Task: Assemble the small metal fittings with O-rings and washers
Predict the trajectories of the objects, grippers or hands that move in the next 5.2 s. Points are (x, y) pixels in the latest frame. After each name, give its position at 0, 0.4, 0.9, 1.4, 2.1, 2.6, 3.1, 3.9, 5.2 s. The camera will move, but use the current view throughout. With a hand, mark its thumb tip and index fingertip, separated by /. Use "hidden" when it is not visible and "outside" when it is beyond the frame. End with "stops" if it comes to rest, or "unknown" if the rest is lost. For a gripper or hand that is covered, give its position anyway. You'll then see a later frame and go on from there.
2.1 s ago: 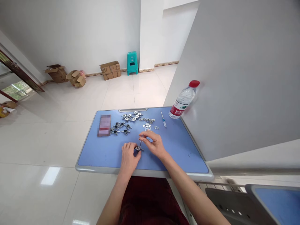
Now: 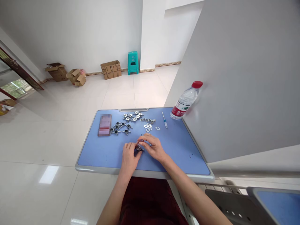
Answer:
right hand: (140, 142)/(137, 142) (137, 143)/(133, 145) (135, 142)/(135, 144) (139, 143)/(132, 140) (145, 139)/(141, 136) (144, 140)/(140, 138) (144, 140)/(139, 139) (144, 138)/(140, 136) (142, 140)/(138, 139)

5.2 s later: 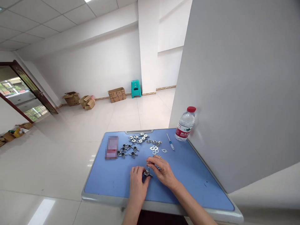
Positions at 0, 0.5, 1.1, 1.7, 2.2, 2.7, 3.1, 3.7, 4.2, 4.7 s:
metal valve fitting: (147, 173) (146, 174) (136, 147) (127, 138) hidden hidden hidden hidden hidden hidden
metal valve fitting: hidden hidden hidden hidden (132, 153) (145, 169) (145, 169) stops
small red-topped screwdriver: (149, 167) (150, 166) (161, 149) (162, 148) (160, 149) (163, 149) (165, 149) (171, 150) hidden hidden
left hand: (146, 176)/(147, 175) (145, 176)/(148, 168) (134, 149)/(135, 147) (128, 139)/(127, 135) (132, 155)/(134, 154) (141, 169)/(144, 165) (141, 172)/(146, 167) stops
right hand: (150, 163)/(146, 162) (152, 159)/(149, 157) (161, 151)/(159, 148) (161, 149)/(160, 146) (159, 151)/(158, 148) (162, 150)/(161, 147) (164, 149)/(162, 147) (176, 145)/(172, 142) (161, 139)/(163, 144) (163, 142)/(162, 145)

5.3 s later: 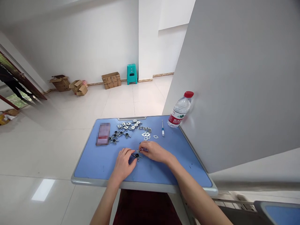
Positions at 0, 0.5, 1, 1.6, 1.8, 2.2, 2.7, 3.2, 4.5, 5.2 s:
black rubber O-ring: hidden hidden hidden (149, 143) (148, 143) (150, 143) (146, 138) (137, 150) hidden hidden
right hand: (142, 151)/(140, 153) (142, 151)/(136, 152) (148, 142)/(145, 144) (150, 144)/(148, 143) (151, 144)/(149, 144) (152, 142)/(152, 145) (146, 139)/(146, 141) (139, 149)/(137, 151) (143, 138)/(144, 145) (154, 135)/(152, 136)

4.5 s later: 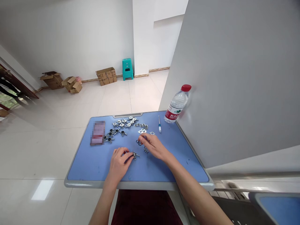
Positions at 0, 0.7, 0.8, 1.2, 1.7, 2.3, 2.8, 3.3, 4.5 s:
oval metal washer: hidden hidden hidden (143, 133) (145, 133) (144, 134) (145, 133) (133, 140) (131, 142)
left hand: (132, 156)/(134, 154) (127, 152)/(130, 154) (127, 152)/(130, 154) (127, 153)/(129, 154) (126, 152)/(129, 153) (126, 152)/(129, 154) (125, 150)/(128, 149) (133, 141)/(135, 145) (131, 143)/(130, 149)
right hand: (139, 137)/(140, 143) (150, 132)/(148, 134) (149, 132)/(147, 133) (143, 136)/(141, 134) (145, 133)/(144, 134) (147, 138)/(144, 137) (146, 136)/(145, 137) (134, 139)/(134, 144) (135, 144)/(127, 144)

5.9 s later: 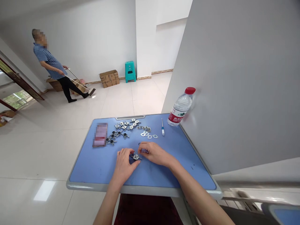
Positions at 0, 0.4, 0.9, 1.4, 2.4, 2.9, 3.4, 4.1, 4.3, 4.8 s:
right hand: (144, 152)/(139, 156) (145, 148)/(139, 149) (146, 148)/(140, 149) (146, 145)/(142, 147) (148, 145)/(145, 147) (155, 146)/(151, 149) (153, 148)/(147, 150) stops

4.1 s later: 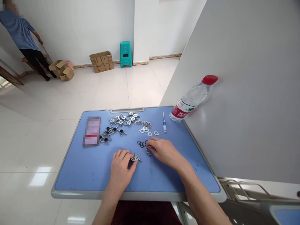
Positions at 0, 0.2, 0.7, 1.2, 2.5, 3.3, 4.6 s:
right hand: (152, 146)/(148, 150) (152, 146)/(148, 150) (152, 146)/(147, 149) (152, 146)/(148, 149) (142, 155)/(139, 160) (142, 156)/(138, 160) (142, 156)/(138, 155)

